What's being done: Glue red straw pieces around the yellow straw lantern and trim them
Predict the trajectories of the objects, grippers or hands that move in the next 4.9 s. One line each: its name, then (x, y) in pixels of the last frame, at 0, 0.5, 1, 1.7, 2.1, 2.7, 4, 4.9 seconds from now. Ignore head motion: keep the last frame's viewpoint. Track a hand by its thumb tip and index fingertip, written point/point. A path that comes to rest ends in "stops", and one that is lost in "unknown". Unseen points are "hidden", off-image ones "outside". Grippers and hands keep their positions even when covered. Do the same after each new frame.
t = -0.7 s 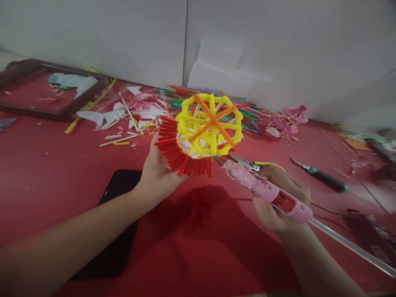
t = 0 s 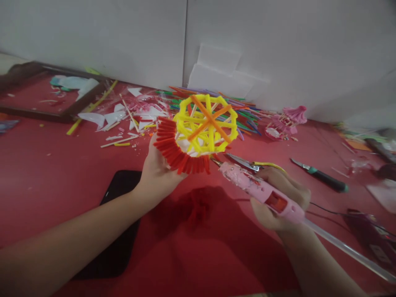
yellow straw lantern with red fringe: (198, 134) (199, 134) (199, 136) (199, 136) (187, 126) (187, 127) (211, 146) (212, 145)
pink hot glue gun: (260, 190) (274, 192) (271, 191) (272, 189) (239, 179) (230, 189) stops
left hand: (202, 171)/(182, 138) (204, 170)/(190, 139) (206, 174)/(193, 144) (206, 173)/(191, 142) (202, 160)/(181, 132) (199, 159)/(183, 138) (212, 180)/(192, 155) (215, 180)/(196, 151)
right hand: (255, 189)/(254, 189) (261, 190)/(259, 181) (261, 190)/(261, 187) (261, 189)/(264, 189) (246, 183)/(239, 176) (213, 195)/(206, 193) (242, 174)/(233, 171) (237, 174)/(230, 172)

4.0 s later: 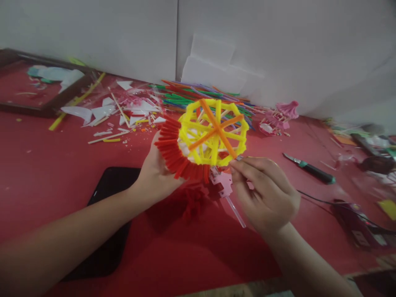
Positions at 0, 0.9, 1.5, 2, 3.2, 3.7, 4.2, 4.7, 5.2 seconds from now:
yellow straw lantern with red fringe: (203, 140) (204, 139) (205, 137) (194, 130) hidden hidden (203, 139) (202, 137) (206, 140)
short red straw piece: hidden (222, 167) (222, 165) (213, 153) hidden hidden hidden hidden hidden
short red straw piece: hidden hidden hidden hidden (223, 163) (218, 166) (214, 169) (217, 170) (217, 173)
left hand: (205, 175)/(184, 150) (208, 174)/(189, 146) (207, 177)/(200, 144) (206, 167)/(190, 132) unknown
right hand: (235, 168)/(225, 165) (230, 168)/(222, 166) (230, 167)/(226, 168) (224, 181)/(218, 185) (233, 170)/(225, 166) (227, 171)/(218, 170) (223, 173)/(213, 171) (223, 169)/(217, 167) (226, 171)/(221, 175)

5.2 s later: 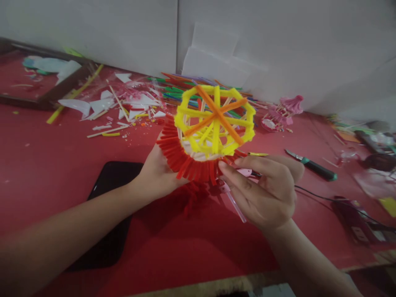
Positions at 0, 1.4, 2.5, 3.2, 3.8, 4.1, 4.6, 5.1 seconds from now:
yellow straw lantern with red fringe: (207, 134) (208, 135) (179, 113) (193, 120) (193, 120) (193, 120) (186, 116) (194, 123)
pink hot glue gun: (225, 183) hidden (221, 175) (263, 178) (261, 177) (261, 178) (263, 181) hidden
left hand: (218, 175)/(209, 146) (214, 177)/(215, 151) (200, 151)/(180, 122) (205, 159)/(178, 113) (205, 159)/(179, 113) (203, 161)/(181, 120) (201, 160)/(178, 114) (204, 163)/(191, 136)
right hand: (227, 166)/(222, 170) (223, 171)/(219, 172) (239, 176)/(225, 165) (253, 174)/(248, 168) (253, 175)/(251, 173) stops

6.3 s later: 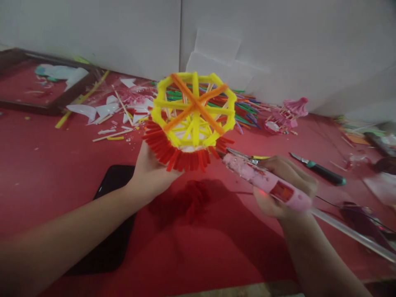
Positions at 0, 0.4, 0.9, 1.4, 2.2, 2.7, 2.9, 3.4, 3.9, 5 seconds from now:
yellow straw lantern with red fringe: (191, 123) (180, 115) (181, 115) (195, 125) (214, 146) (212, 139) (213, 141) (214, 142) (191, 122) (194, 126)
pink hot glue gun: (265, 181) (227, 177) (231, 186) stops
short red straw piece: hidden hidden hidden (217, 186) (224, 176) (229, 169) (228, 171) (227, 174) hidden hidden
left hand: (206, 167)/(189, 131) (197, 156)/(174, 130) (197, 156)/(177, 134) (206, 166)/(186, 135) (208, 182)/(198, 141) (215, 178)/(209, 152) (215, 178)/(209, 154) (212, 181)/(208, 152) (205, 162)/(183, 129) (204, 165)/(184, 133)
right hand: (255, 179)/(255, 178) (248, 180)/(228, 166) (210, 211)/(209, 214) (226, 185)/(222, 190) (236, 171)/(237, 179) (236, 172)/(232, 168) (237, 173)/(228, 173) (237, 176)/(232, 179) (210, 201)/(209, 205) (214, 206)/(199, 211)

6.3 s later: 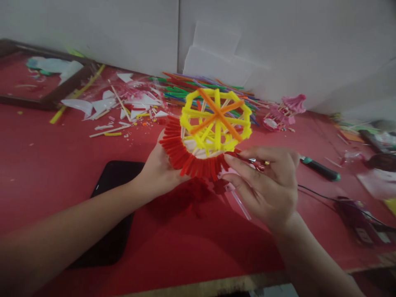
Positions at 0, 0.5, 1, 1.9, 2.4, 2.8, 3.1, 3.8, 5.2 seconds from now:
yellow straw lantern with red fringe: (208, 134) (210, 137) (211, 138) (211, 137) (213, 139) (213, 140) (214, 137) (200, 140) hidden
left hand: (213, 172)/(206, 124) (213, 175)/(209, 138) (211, 178)/(210, 141) (213, 178)/(211, 147) (215, 180)/(212, 153) (214, 177)/(209, 148) (211, 178)/(205, 139) (208, 177)/(206, 165) unknown
right hand: (225, 170)/(225, 160) (227, 169)/(223, 167) (227, 170)/(224, 168) (238, 182)/(235, 167) (236, 171)/(227, 165) (241, 172)/(232, 162) (258, 162)/(255, 151) (224, 172)/(220, 175) unknown

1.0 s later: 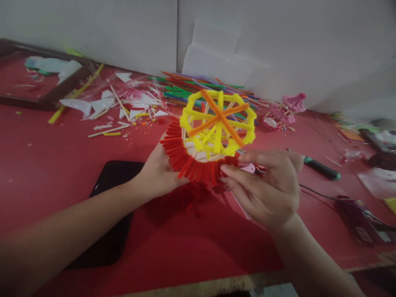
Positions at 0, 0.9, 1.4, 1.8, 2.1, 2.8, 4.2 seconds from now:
yellow straw lantern with red fringe: (210, 138) (210, 136) (212, 138) (212, 139) (213, 136) (199, 139) hidden
left hand: (210, 178)/(209, 141) (212, 178)/(210, 146) (214, 180)/(211, 153) (213, 177)/(209, 148) (210, 178)/(204, 139) (207, 176)/(206, 165) unknown
right hand: (226, 170)/(223, 168) (238, 182)/(234, 167) (235, 170)/(227, 164) (240, 171)/(231, 162) (258, 161)/(254, 151) (224, 172)/(219, 175) unknown

